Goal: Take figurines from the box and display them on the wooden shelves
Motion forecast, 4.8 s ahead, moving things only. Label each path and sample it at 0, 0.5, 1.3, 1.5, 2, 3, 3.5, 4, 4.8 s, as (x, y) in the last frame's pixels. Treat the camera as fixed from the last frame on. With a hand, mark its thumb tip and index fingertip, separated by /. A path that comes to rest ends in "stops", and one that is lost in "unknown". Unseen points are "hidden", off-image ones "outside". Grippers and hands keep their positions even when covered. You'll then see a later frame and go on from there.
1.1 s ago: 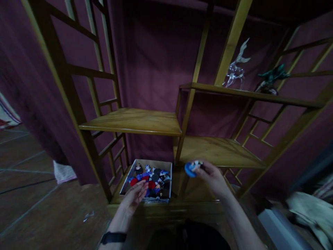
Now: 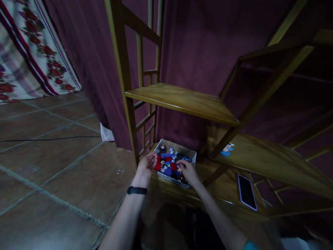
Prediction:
small blue and white figurine: hidden hidden hidden hidden (173, 157) (179, 155) (180, 155) (179, 154) (177, 157)
round red figurine base: hidden hidden hidden hidden (174, 163) (173, 156) (174, 156) (174, 156) (174, 161)
left hand: (154, 157)/(154, 153) (149, 153)/(148, 149) (148, 151)/(147, 148) (152, 153)/(151, 150) (178, 162)/(174, 160) (174, 157)/(173, 154) (174, 156)/(173, 153) (174, 154)/(173, 155) (175, 158)/(173, 157)
right hand: (181, 164)/(175, 164) (166, 165)/(165, 160) (156, 162)/(157, 156) (168, 155)/(167, 153) (175, 157)/(175, 152) (180, 156)/(180, 150) (180, 156)/(179, 151) (180, 157)/(178, 150) (178, 158)/(175, 154)

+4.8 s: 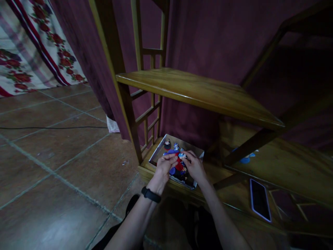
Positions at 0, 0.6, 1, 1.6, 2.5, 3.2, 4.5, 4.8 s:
small blue and white figurine: (182, 156) (179, 159) (179, 155) (181, 158) (187, 162) (188, 163) (187, 169) (187, 164)
left hand: (179, 157)/(177, 156) (178, 159)/(175, 159) (176, 159)/(174, 157) (177, 162)/(175, 159) (180, 169)/(186, 157) (180, 171)/(186, 159) (181, 174)/(186, 164) (178, 170)/(185, 159)
right hand: (183, 158)/(180, 153) (181, 161)/(175, 155) (183, 157)/(182, 150) (182, 161)/(180, 154) (184, 164)/(183, 157) (184, 166)/(185, 159) (183, 171)/(183, 167) (184, 166)/(183, 163)

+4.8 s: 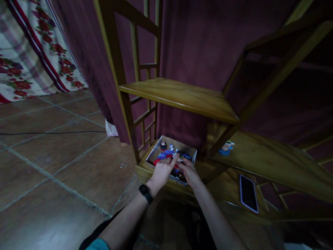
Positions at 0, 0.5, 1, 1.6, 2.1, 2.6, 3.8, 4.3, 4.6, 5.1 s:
small blue and white figurine: (180, 160) (177, 161) (227, 192) (230, 123) (229, 128) (198, 189) (188, 165) (188, 164) (189, 163) (188, 161)
round red figurine base: hidden (173, 167) (214, 197) hidden hidden (191, 191) (161, 149) stops
left hand: (172, 166)/(178, 156) (174, 164)/(172, 159) (171, 161)/(172, 158) (173, 162)/(173, 159) (172, 162)/(172, 160) (186, 176)/(192, 177) (166, 162)/(166, 159) (167, 157)/(165, 159) unknown
right hand: (177, 162)/(176, 159) (176, 164)/(175, 158) (229, 203)/(222, 185) (222, 125)/(224, 122) (223, 128)/(224, 124) (199, 197)/(198, 186) (188, 166)/(188, 164) (187, 166)/(187, 163) (188, 166)/(188, 162) (187, 163)/(187, 161)

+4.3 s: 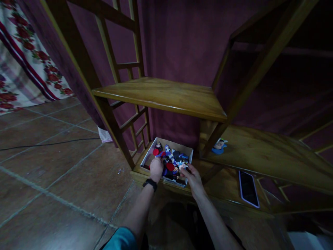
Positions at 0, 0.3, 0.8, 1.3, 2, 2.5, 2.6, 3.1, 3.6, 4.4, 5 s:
small blue and white figurine: (183, 166) (184, 164) (183, 162) (183, 162) (181, 162) (181, 165) (180, 165) (176, 166) (176, 169) (177, 171) (176, 172)
round blue figurine base: hidden hidden (174, 164) (175, 163) (176, 164) (176, 167) (176, 169) (174, 170) (175, 174) stops
right hand: (182, 168)/(182, 164) (183, 167)/(184, 164) (182, 165)/(182, 163) (182, 164)/(183, 159) (181, 166)/(182, 160) (180, 168)/(181, 163) (180, 169)/(180, 163) (178, 168)/(177, 163) (178, 170)/(176, 167) (178, 173)/(177, 169) (177, 177)/(175, 172)

